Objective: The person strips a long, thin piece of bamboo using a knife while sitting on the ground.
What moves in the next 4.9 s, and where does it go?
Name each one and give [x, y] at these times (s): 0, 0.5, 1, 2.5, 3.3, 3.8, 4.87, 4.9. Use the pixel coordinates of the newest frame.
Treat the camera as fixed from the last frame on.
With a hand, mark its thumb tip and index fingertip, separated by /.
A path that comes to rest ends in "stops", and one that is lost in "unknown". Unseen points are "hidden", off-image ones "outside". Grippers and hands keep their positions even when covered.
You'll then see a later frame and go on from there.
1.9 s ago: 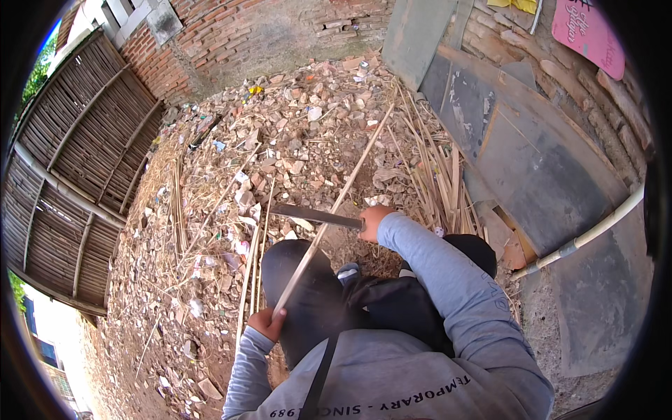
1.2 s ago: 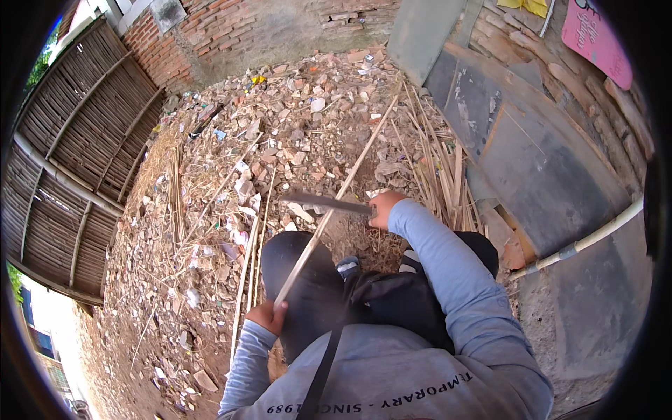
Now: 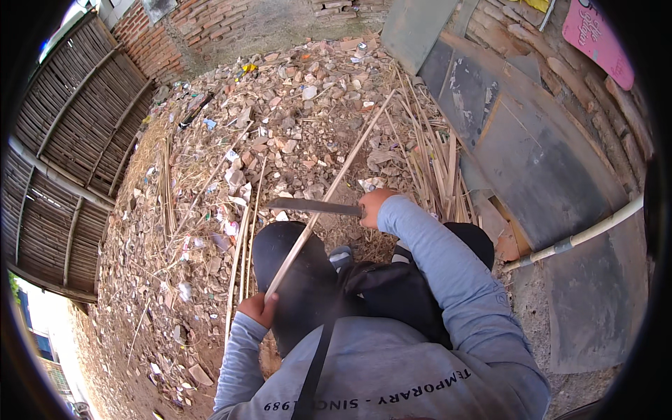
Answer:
long thin bamboo strip: [329, 193] [333, 186] [333, 187] [334, 183] [334, 184] [336, 177] [329, 186] [329, 185]
long dark-bladed knife: [322, 207] [329, 190] [329, 190] [328, 188] [329, 192] [334, 183] [320, 198] [319, 202]
right hand: [367, 222]/[366, 210] [370, 212]/[368, 199] [370, 213]/[371, 199] [366, 216]/[368, 198] [370, 215]/[375, 201] [369, 213]/[372, 199] [360, 223]/[364, 206] [360, 225]/[363, 207]

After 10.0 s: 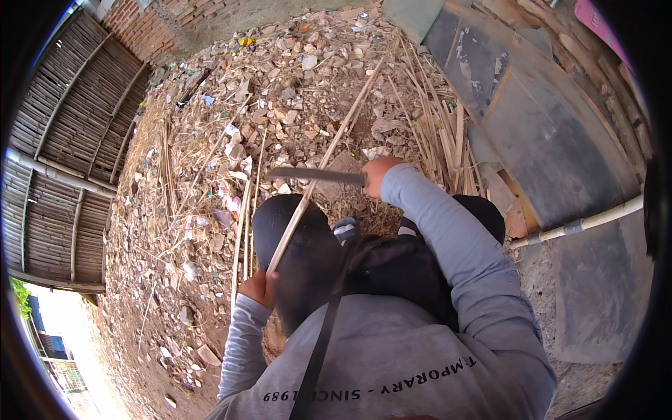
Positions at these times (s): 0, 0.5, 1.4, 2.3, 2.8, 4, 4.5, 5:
long thin bamboo strip: [326, 160] [331, 152] [355, 147] [338, 124] [333, 131] [362, 141] [357, 138] [351, 134]
long dark-bladed knife: [322, 175] [328, 160] [355, 161] [336, 167] [317, 179] [346, 149] [342, 146] [331, 164]
left hand: [275, 273]/[268, 283] [275, 272]/[267, 285] [290, 255]/[275, 264] [285, 263]/[274, 271] [272, 269]/[259, 281] [290, 255]/[276, 267] stops
right hand: [369, 189]/[370, 179] [370, 183]/[374, 171] [401, 180]/[406, 168] [388, 182]/[396, 170] [374, 193]/[374, 177] [388, 176]/[393, 170] [385, 180]/[386, 169] [379, 188]/[381, 174]

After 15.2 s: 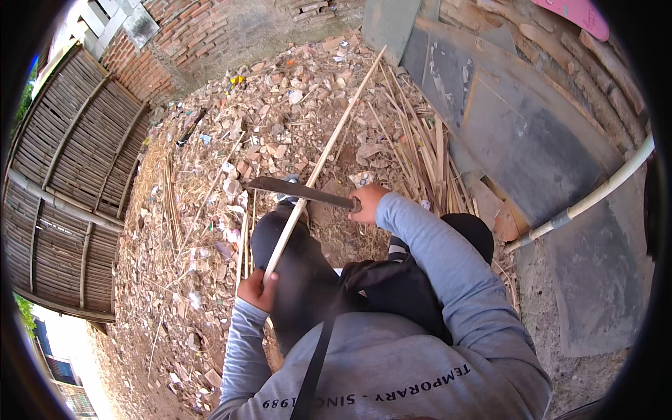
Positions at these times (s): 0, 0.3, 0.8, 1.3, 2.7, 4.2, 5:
long thin bamboo strip: [322, 161] [323, 161] [324, 166] [317, 168] [317, 175] [318, 169] [318, 163]
long dark-bladed knife: [309, 193] [310, 193] [332, 179] [318, 192] [311, 210] [320, 189] [323, 177]
right hand: [352, 217]/[354, 207] [354, 214]/[357, 203] [373, 204]/[374, 188] [364, 207]/[374, 196] [360, 218]/[364, 209] [365, 208]/[367, 199] [364, 204]/[367, 193]

